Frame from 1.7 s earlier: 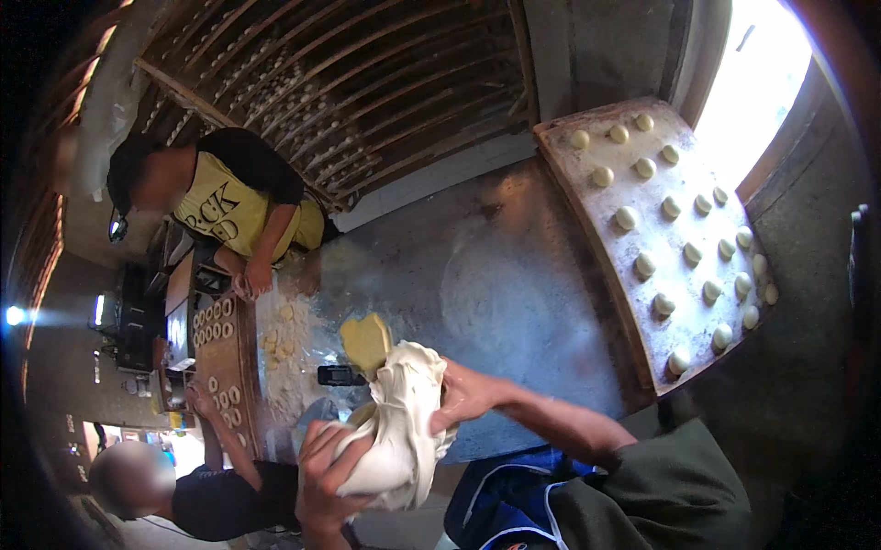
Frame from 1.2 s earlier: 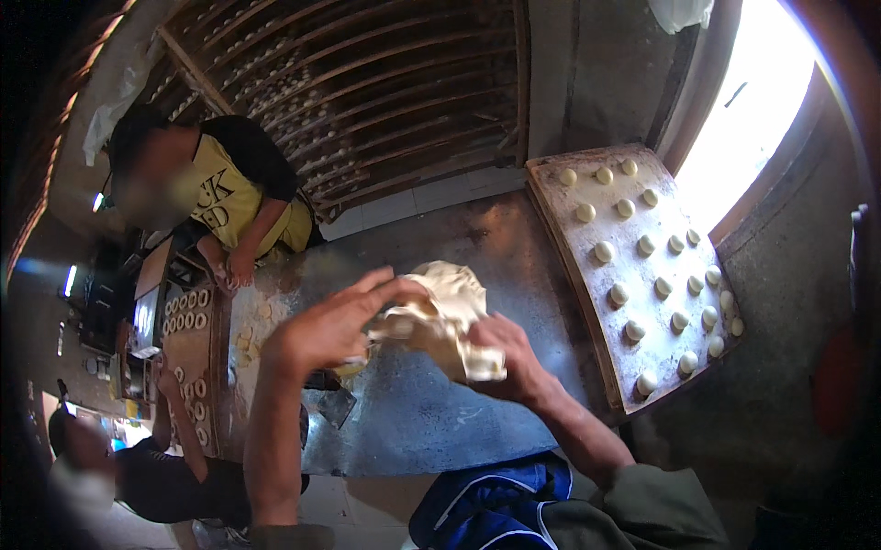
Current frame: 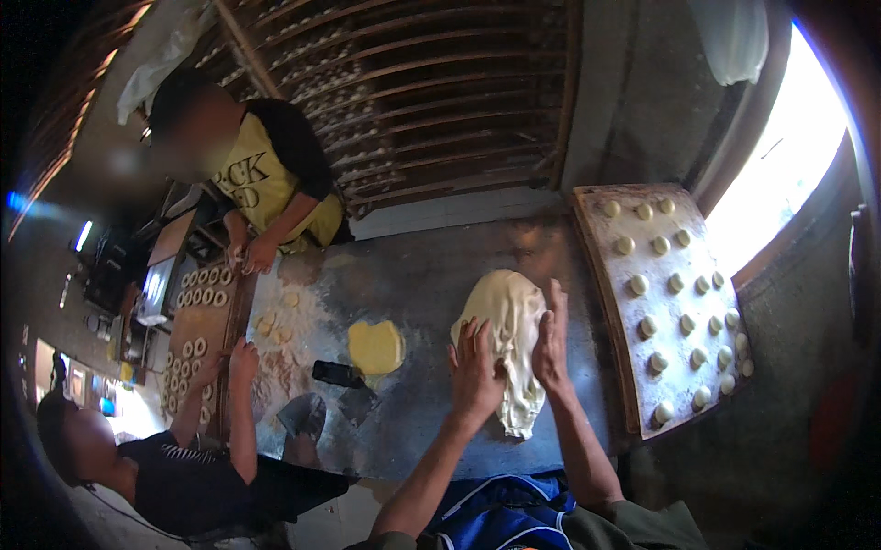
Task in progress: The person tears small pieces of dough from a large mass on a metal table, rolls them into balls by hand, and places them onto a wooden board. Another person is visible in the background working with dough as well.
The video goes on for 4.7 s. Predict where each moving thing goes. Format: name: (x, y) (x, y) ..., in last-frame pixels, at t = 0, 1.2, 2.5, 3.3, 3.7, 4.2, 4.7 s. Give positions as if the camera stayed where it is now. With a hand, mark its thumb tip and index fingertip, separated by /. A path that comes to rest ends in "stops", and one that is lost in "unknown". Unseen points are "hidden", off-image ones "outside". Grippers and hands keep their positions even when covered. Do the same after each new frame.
small dough ball: hidden hidden hidden (447, 420) (445, 430) (403, 427) (440, 446)
small dough ball: hidden hidden (458, 426) (548, 426) (547, 439) (591, 412) (577, 439)
left hand: (502, 361)/(484, 322) (480, 428)/(485, 439) (480, 443)/(478, 451) (455, 406)/(437, 401) (451, 424)/(439, 422) (416, 422)/(410, 420) (452, 453)/(446, 431)
right hand: (530, 319)/(546, 288) (508, 427)/(520, 415) (458, 428)/(450, 429) (534, 421)/(546, 410) (534, 435)/(543, 426) (574, 407)/(583, 396) (570, 433)/(570, 423)

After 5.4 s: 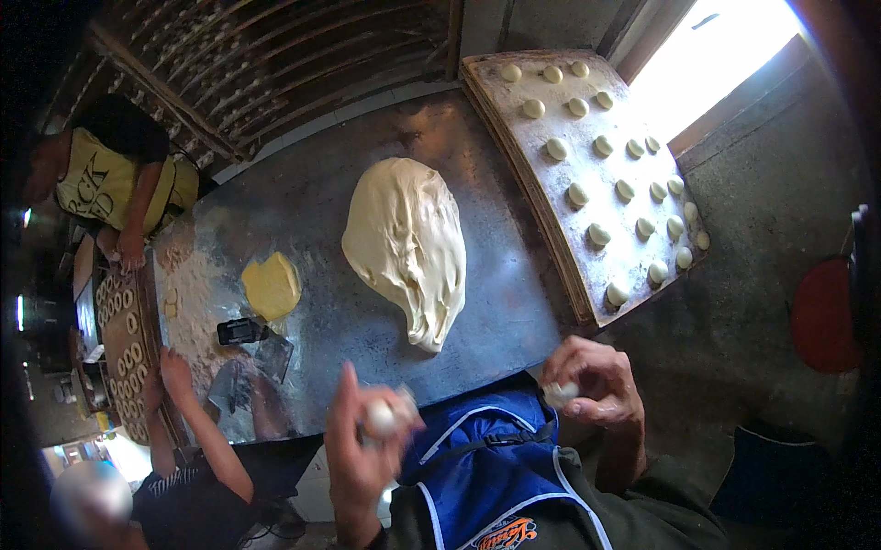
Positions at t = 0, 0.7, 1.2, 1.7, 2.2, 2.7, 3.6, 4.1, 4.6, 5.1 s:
small dough ball: (379, 417) (338, 343) (374, 349) (360, 372) (324, 346) (347, 371) (620, 64) (606, 74) stops
small dough ball: (560, 392) (522, 297) (486, 301) (503, 323) (500, 273) (521, 331) (671, 89) (609, 108) (479, 341) (497, 385)
left hand: (415, 419)/(375, 372) (353, 327)/(340, 328) (377, 336)/(366, 338) (367, 361)/(356, 361) (330, 336)/(320, 337) (353, 372)/(350, 364) (621, 72)/(624, 45) (552, 73)/(538, 43) (413, 342)/(420, 328) (429, 353)/(439, 338)
right hand: (556, 402)/(549, 388) (507, 299)/(516, 283) (470, 299)/(482, 287) (485, 327)/(491, 313) (487, 277)/(501, 267) (503, 322)/(512, 315) (671, 90)/(707, 79) (621, 112)/(632, 83) (471, 353)/(467, 330) (495, 403)/(488, 386)

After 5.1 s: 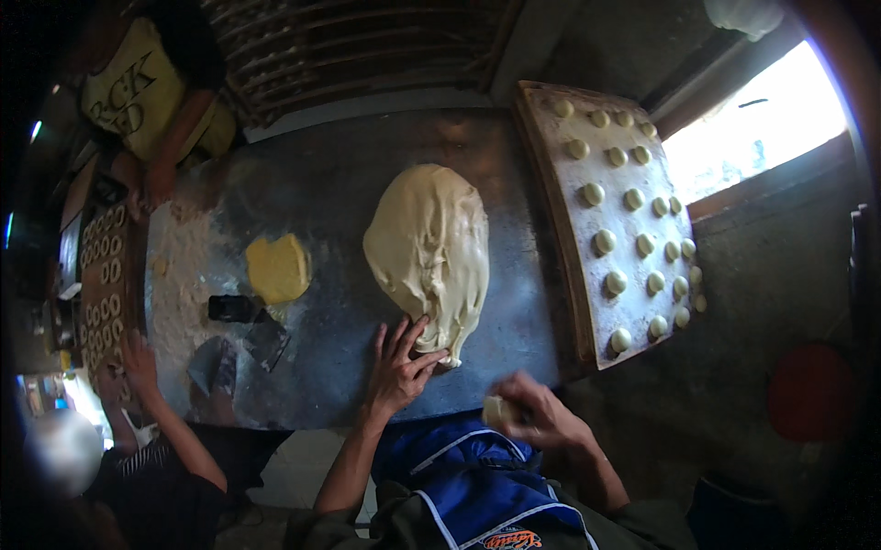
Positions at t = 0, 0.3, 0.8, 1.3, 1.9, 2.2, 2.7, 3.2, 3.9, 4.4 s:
small dough ball: (498, 410) (529, 315) (496, 357) (533, 326) (529, 364) (532, 369) (685, 150) (656, 158) stops
left hand: (432, 366)/(445, 353) (431, 366)/(443, 354) (430, 364)/(440, 352) (430, 362)/(441, 350) (423, 361)/(433, 349) (419, 364)/(424, 353) (424, 369)/(408, 343) (560, 345)/(555, 325) (553, 351)/(544, 333) (575, 288)/(565, 290)
right hand: (496, 427)/(492, 411) (503, 302)/(525, 291) (482, 351)/(496, 342) (517, 316)/(538, 300) (515, 368)/(526, 352) (525, 380)/(524, 358) (678, 148)/(709, 147) (694, 337)/(698, 336) (680, 329)/(673, 329) (659, 188)/(664, 182)

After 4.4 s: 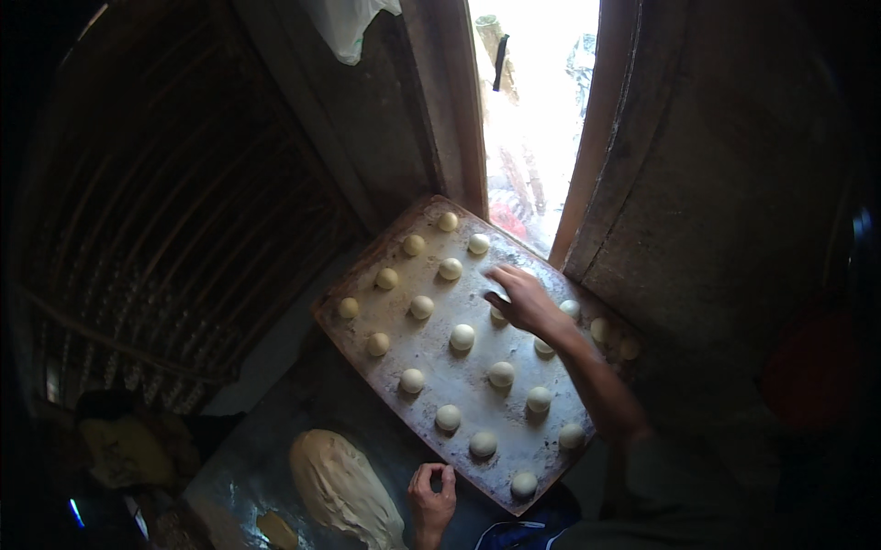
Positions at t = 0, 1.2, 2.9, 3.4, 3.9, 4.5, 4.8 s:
small dough ball: (450, 268) (447, 524) (445, 493) (445, 525) (435, 496) (466, 513) (451, 458)
small dough ball: (413, 245) (413, 245) (354, 545) outside (351, 549) outside (360, 383)
left hand: (450, 468)/(444, 473) (351, 483)/(338, 478) (357, 537)/(348, 540) (375, 547)/outside (362, 544)/(352, 547) outside (367, 400)/(358, 371)
right hand: (485, 295)/(488, 280) (437, 525)/(430, 524) (449, 521)/(450, 509) (442, 522)/(438, 510) (432, 504)/(432, 500) (461, 521)/(455, 511) (444, 466)/(433, 446)

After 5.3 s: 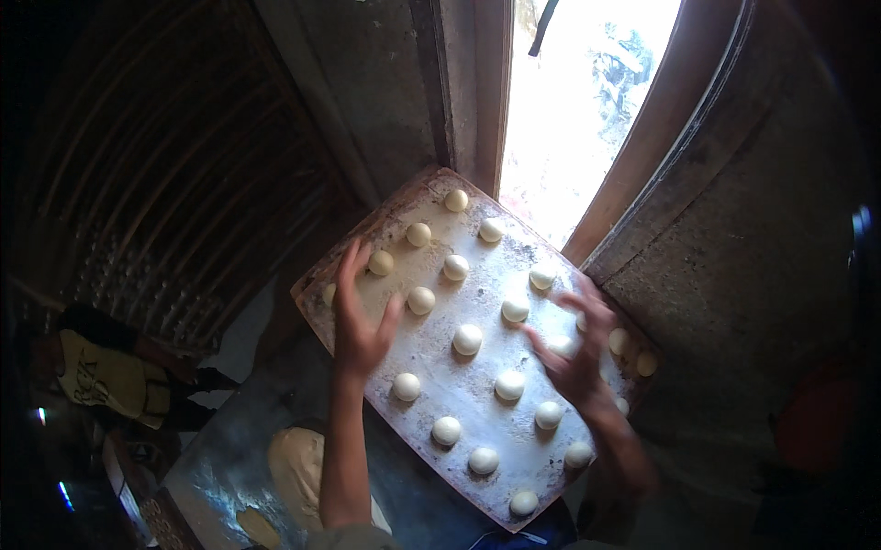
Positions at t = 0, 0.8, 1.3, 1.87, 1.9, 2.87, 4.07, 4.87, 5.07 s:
large dough mass: (306, 478) (306, 478) (306, 478) (378, 513) (376, 513) (337, 500) stops
wooden board of dough balls: (475, 341) (481, 345) (429, 310) stops
small dough ball: hidden hidden hidden hidden hidden hidden hidden (442, 525) (426, 497)
left hand: (391, 307)/(354, 255) (474, 476)/(449, 462) outside outside outside outside (378, 537)/(376, 541) outside (340, 545)/(330, 547)
right hand: (531, 331)/(582, 277) (635, 368)/(631, 370) (559, 507)/(560, 506) outside outside outside (437, 525)/(437, 514) (428, 525)/(428, 511) (411, 508)/(414, 497)

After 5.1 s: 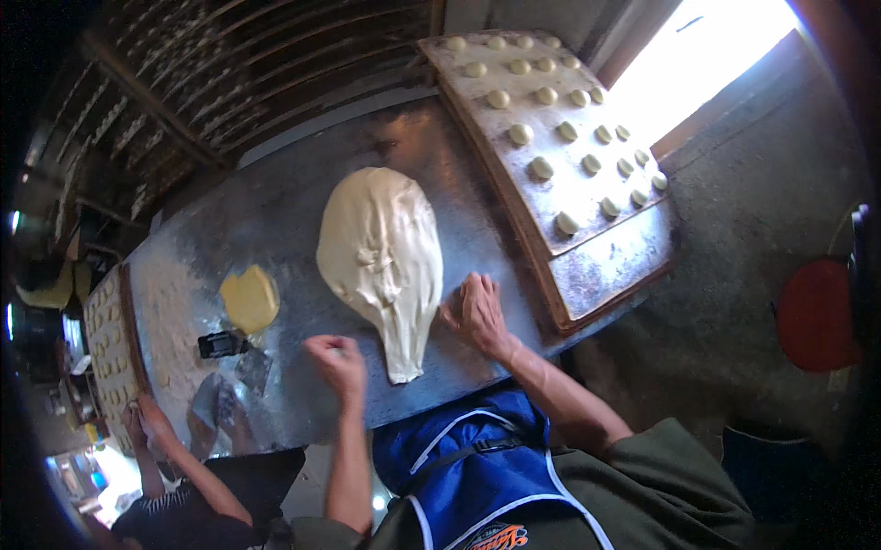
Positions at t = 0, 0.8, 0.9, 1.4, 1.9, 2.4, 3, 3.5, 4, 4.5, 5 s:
small dough ball: (335, 353) (334, 385) (331, 386) (357, 367) (588, 283) stops
small dough ball: (471, 305) (512, 334) (507, 326) (513, 335) (670, 247) (626, 264) stops
small dough ball: hidden hidden hidden hidden hidden hidden hidden hidden (374, 414) (347, 371) (381, 370)
small dough ball: hidden hidden hidden hidden hidden hidden hidden (364, 356) (494, 364) (503, 326) (459, 336)
left hand: (342, 347)/(330, 346) (351, 388)/(331, 370) (349, 396)/(324, 369) (367, 385)/(375, 365) (584, 301)/(587, 254) (416, 357)/(390, 344) (427, 321)/(443, 325) (430, 366)/(424, 369) (392, 400)/(380, 393) (365, 362)/(348, 365) (380, 352)/(369, 354)
right hand: (454, 311)/(467, 295) (498, 326)/(502, 325) (499, 319)/(503, 318) (511, 349)/(514, 314) (648, 261)/(705, 242) (508, 336)/(509, 318) (446, 380)/(463, 381) (362, 353)/(370, 361) (476, 369)/(475, 354) (479, 333)/(489, 306) (458, 328)/(468, 316)

